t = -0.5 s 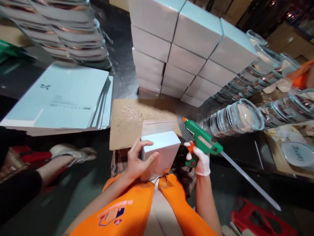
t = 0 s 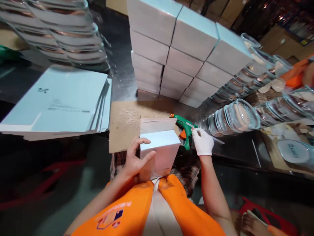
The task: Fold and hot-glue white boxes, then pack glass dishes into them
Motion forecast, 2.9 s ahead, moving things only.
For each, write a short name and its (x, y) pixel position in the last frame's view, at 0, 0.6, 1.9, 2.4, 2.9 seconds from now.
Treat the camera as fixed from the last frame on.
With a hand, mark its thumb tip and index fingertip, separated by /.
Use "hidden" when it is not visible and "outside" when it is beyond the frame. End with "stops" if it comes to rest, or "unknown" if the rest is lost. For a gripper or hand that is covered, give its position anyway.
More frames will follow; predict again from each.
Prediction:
white cardboard box: (159, 151) (161, 161) hidden (250, 173) (190, 152)
right hand: (189, 128)/(190, 133) (175, 163)/(169, 146) unknown

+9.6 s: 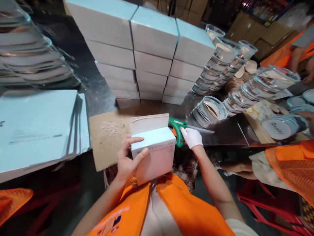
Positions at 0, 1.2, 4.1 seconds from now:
white cardboard box: (153, 151) (155, 149) (203, 35)
left hand: (146, 148)/(142, 143) (130, 123)/(134, 126) (149, 179)/(145, 165)
right hand: (177, 125)/(177, 133) (160, 174)/(157, 170) unknown

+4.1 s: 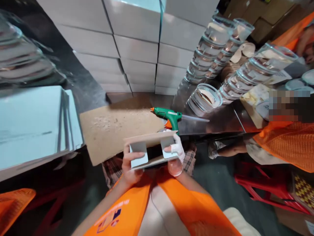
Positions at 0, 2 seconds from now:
white cardboard box: (152, 151) (148, 143)
left hand: (145, 168)/(141, 155) (143, 146)/(139, 141)

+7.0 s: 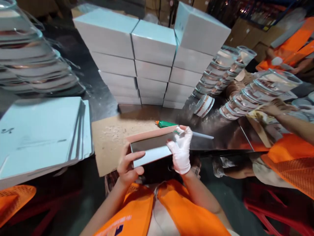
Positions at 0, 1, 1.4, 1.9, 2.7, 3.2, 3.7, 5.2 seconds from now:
green hot glue gun: (167, 125) hidden hidden (187, 136) (176, 130) stops
white cardboard box: (152, 147) (155, 158) (156, 158) (149, 159) (156, 168) (152, 170) (148, 120) (154, 30)
left hand: (141, 170)/(138, 152) (151, 152)/(148, 147) (155, 156)/(152, 150) (143, 158)/(138, 152) (142, 155)/(131, 143) (140, 155)/(143, 155) (55, 153)/(70, 124) (123, 174)/(129, 159)

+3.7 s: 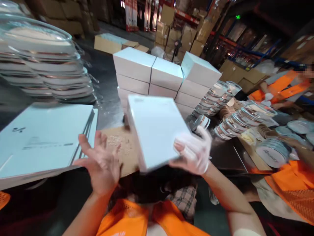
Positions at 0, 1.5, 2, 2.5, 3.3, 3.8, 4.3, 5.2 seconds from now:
green hot glue gun: (169, 136) (169, 136) (169, 136) (169, 136) (177, 142) (177, 169) (175, 157) (173, 141)
white cardboard box: (157, 131) (171, 70) stops
white cardboard box: hidden (137, 188) (143, 173) (161, 177) (143, 172) (154, 168) (151, 169) (155, 178)
left hand: (75, 153)/(85, 129) (122, 184)/(130, 169) (126, 193)/(126, 172) (146, 201)/(146, 178) (134, 173)/(129, 166) (154, 166)/(150, 159) (145, 171)/(141, 164) (145, 170)/(139, 157)
right hand: (163, 158)/(165, 144) (164, 168)/(162, 172) (180, 189)/(180, 162) (174, 169)/(174, 158) (177, 151)/(180, 152) (169, 179)/(172, 176) unknown

